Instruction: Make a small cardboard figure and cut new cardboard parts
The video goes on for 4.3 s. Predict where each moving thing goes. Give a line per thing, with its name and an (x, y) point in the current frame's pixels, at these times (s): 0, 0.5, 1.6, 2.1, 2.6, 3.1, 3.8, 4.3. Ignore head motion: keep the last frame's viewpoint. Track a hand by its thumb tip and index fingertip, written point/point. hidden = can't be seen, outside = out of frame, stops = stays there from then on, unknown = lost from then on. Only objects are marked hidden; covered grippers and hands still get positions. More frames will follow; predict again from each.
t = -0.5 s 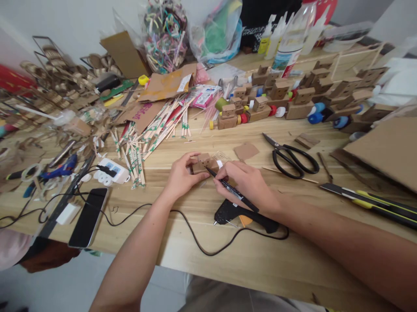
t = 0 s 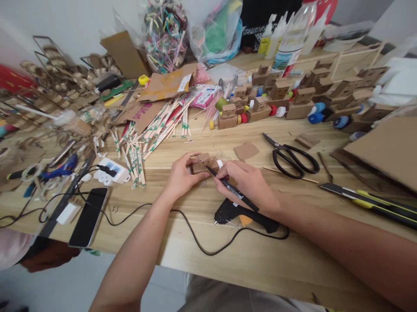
small cardboard figure with white caps: (203, 164) (203, 164) (203, 164) (203, 164) (206, 164) (200, 159) (195, 154) (200, 156)
black pen: (233, 189) (236, 187) (235, 186) (236, 187) (233, 197) (238, 156) (256, 164) (248, 155)
left hand: (209, 175)/(202, 154) (210, 175)/(201, 154) (209, 175)/(202, 155) (210, 176)/(202, 155) (209, 174)/(201, 154) (208, 168)/(199, 148) (199, 162)/(186, 145) (202, 166)/(187, 147)
right hand: (223, 176)/(221, 184) (224, 174)/(224, 183) (223, 173)/(223, 182) (224, 173)/(225, 183) (220, 182)/(223, 195) (215, 162)/(219, 153) (229, 150)/(230, 158) (214, 158)/(225, 151)

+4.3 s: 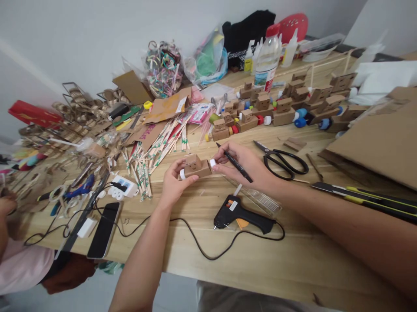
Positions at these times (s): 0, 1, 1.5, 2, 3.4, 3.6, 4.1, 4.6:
small cardboard figure with white caps: (196, 167) (195, 167) (194, 165) (192, 167) (190, 168) (191, 172) (184, 169) (179, 165)
black pen: (235, 163) (250, 166) (253, 160) (230, 172) (267, 152) (278, 157) (266, 150) (246, 165)
black scissors: (281, 160) (281, 160) (281, 160) (281, 160) (283, 163) (283, 196) stops
left hand: (199, 176)/(186, 160) (198, 174)/(185, 158) (196, 173)/(184, 157) (195, 172)/(185, 159) (191, 172)/(178, 161) (191, 173)/(178, 163) (186, 172)/(172, 163) (182, 167)/(166, 159)
right hand: (206, 168)/(217, 161) (220, 155)/(224, 162) (226, 147)/(228, 161) (209, 163)/(211, 166) (257, 161)/(260, 154) (258, 156)/(259, 154) (249, 154)/(249, 153) (233, 165)/(233, 161)

